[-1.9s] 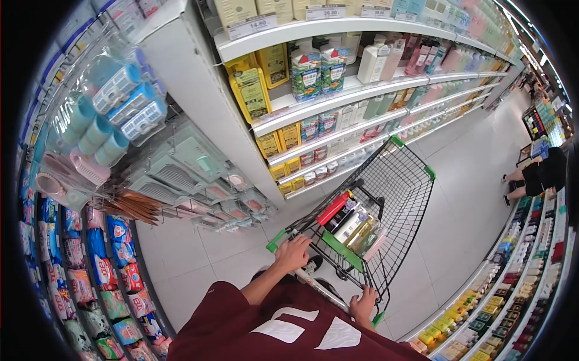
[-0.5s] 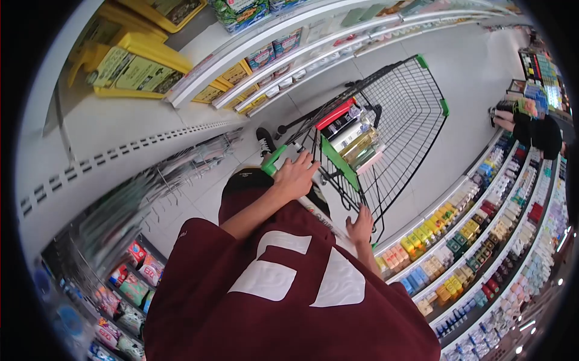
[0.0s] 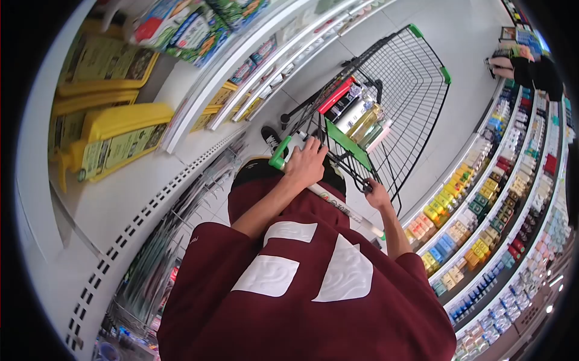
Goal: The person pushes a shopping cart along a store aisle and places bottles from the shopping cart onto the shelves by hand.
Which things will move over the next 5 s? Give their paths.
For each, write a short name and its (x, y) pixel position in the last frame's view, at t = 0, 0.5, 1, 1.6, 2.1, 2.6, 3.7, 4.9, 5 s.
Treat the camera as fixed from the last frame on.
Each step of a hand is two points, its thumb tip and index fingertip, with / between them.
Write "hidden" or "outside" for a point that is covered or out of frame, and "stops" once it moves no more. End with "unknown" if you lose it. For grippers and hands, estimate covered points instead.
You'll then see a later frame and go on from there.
black wire shopping cart with green trim: (373, 122) (389, 117) (411, 108) (409, 105) (410, 105) (409, 106) (415, 102) (449, 77) (451, 76)
left hand: (319, 164)/(322, 150) (342, 137)/(346, 125) (369, 116)/(375, 105) (371, 114)/(379, 104) (372, 112)/(380, 103) (371, 112)/(379, 103) (374, 112)/(381, 102) (393, 97)/(396, 83) (396, 92)/(399, 79)
right hand: (365, 189)/(364, 183) (384, 173)/(381, 164) (414, 143)/(405, 139) (395, 91)/(400, 94) (407, 98)/(410, 97) (399, 105)/(408, 105) (398, 108)/(405, 112) (429, 146)/(433, 139) (431, 144)/(438, 135)

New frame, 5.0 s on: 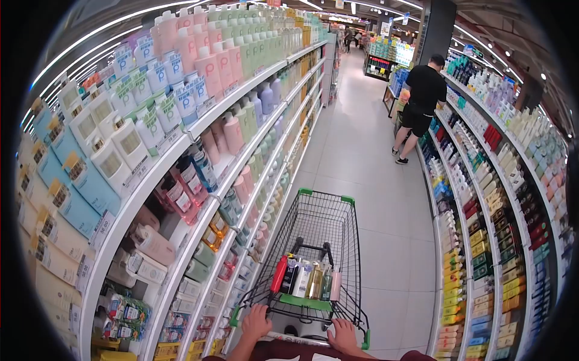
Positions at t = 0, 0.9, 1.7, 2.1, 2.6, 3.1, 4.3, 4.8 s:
black wire shopping cart with green trim: (312, 264) (319, 226) (332, 174) (340, 160) (347, 145) (348, 134) (352, 112) (354, 105)
left hand: (267, 319)/(266, 307) (276, 260)/(277, 249) (300, 199)/(301, 192) (330, 79)/(330, 74) (363, 53)/(366, 45) (354, 54)/(359, 50) (349, 56)/(349, 55) (336, 115)/(333, 113)
right hand: (328, 332)/(333, 320) (336, 280)/(339, 269) (349, 220)/(351, 211) (354, 201)/(355, 192) (361, 179)/(361, 172) (364, 163)/(364, 157) (365, 133)/(364, 129) (366, 124)/(365, 121)

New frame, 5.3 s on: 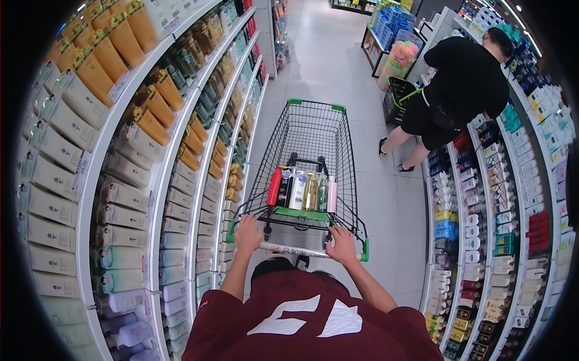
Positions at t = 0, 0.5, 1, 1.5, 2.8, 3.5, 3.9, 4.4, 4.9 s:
black wire shopping cart with green trim: (306, 177) (310, 136) (308, 102) (310, 82) (325, 46) (324, 31) (325, 28) (331, 25) (338, 28)
left hand: (258, 227)/(256, 218) (266, 187)/(266, 174) (277, 145)/(277, 136) (284, 113)/(284, 106) (308, 63)/(307, 60) (309, 42)/(309, 40) (308, 37)/(308, 35) (315, 35)/(315, 33) (334, 39)/(331, 37)
right hand: (329, 243)/(330, 228) (335, 197)/(335, 183) (341, 155)/(343, 145) (342, 123)/(344, 117) (352, 67)/(351, 64) (347, 49)/(347, 47) (344, 43)/(345, 42) (348, 40)/(348, 38) (363, 41)/(360, 38)

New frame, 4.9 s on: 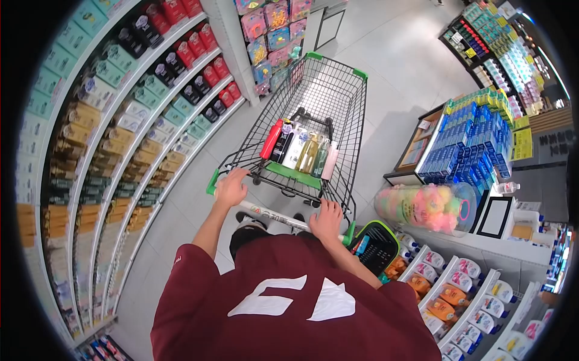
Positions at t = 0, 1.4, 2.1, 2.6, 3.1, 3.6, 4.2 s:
black wire shopping cart with green trim: (306, 140) (264, 151) (232, 156) (220, 159) (216, 163) (213, 167) (195, 172)
left hand: (243, 187)/(247, 174) (240, 230)/(236, 216) (230, 232)/(222, 221) (224, 232)/(216, 222) (222, 239)/(214, 229) (227, 243)/(215, 233) (228, 244)/(217, 237)
right hand: (315, 215)/(324, 199) (316, 209)/(314, 196) (300, 186)/(297, 177) (287, 177)/(284, 171) (282, 182)/(279, 176) (279, 186)/(273, 179) (265, 177)/(257, 166)

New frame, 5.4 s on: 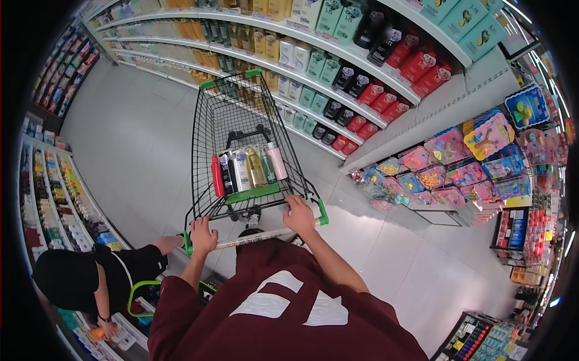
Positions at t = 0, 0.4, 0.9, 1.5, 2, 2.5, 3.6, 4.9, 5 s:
black wire shopping cart with green trim: (244, 155) (249, 156) (252, 144) (253, 132) (260, 121) (268, 114) (255, 132) (235, 143) (237, 141)
red pump bottle: (218, 177) (218, 177) (218, 177) (218, 177) (218, 177) (218, 177) (254, 169) (246, 154) (253, 140)
left hand: (213, 231)/(209, 218) (241, 229)/(232, 218) (262, 218)/(252, 206) (273, 200)/(262, 188) (282, 189)/(272, 178) (292, 179)/(281, 169) (310, 192)/(298, 185) (271, 215)/(264, 210) (269, 215)/(261, 210)
right hand: (288, 209)/(287, 200) (312, 182)/(310, 178) (325, 159)/(323, 156) (331, 142)/(330, 141) (336, 135)/(335, 133) (338, 134)/(338, 136) (244, 168)/(244, 164) (250, 157)/(246, 144) (256, 145)/(251, 133)

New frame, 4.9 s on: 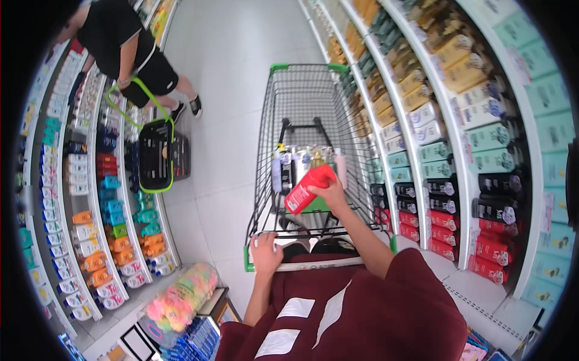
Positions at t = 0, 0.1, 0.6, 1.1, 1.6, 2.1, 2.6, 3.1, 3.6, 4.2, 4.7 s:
black wire shopping cart with green trim: (309, 158) (311, 157) (325, 150) (333, 146) stops
red pump bottle: (308, 190) (321, 192) (402, 224) (431, 231) (441, 243) (454, 245) (484, 252) (487, 245) (493, 235) stops
left hand: (277, 246)/(276, 236) (276, 243)/(274, 234) (307, 224)/(304, 204) (452, 256)/(450, 253) (458, 265)/(450, 257) (457, 265)/(462, 246) (481, 256)/(500, 244) (481, 251)/(504, 238) (483, 245)/(504, 229) (476, 239)/(494, 232) (366, 189)/(362, 182)
right hand: (309, 188)/(316, 171) (324, 191)/(330, 174) (439, 222)/(434, 202) (478, 241)/(471, 223) (477, 247)/(470, 239) (478, 262)/(481, 249) (491, 257)/(501, 263) (490, 246)/(502, 255) (485, 245)/(499, 250) (482, 243)/(495, 244) (413, 221)/(414, 210)

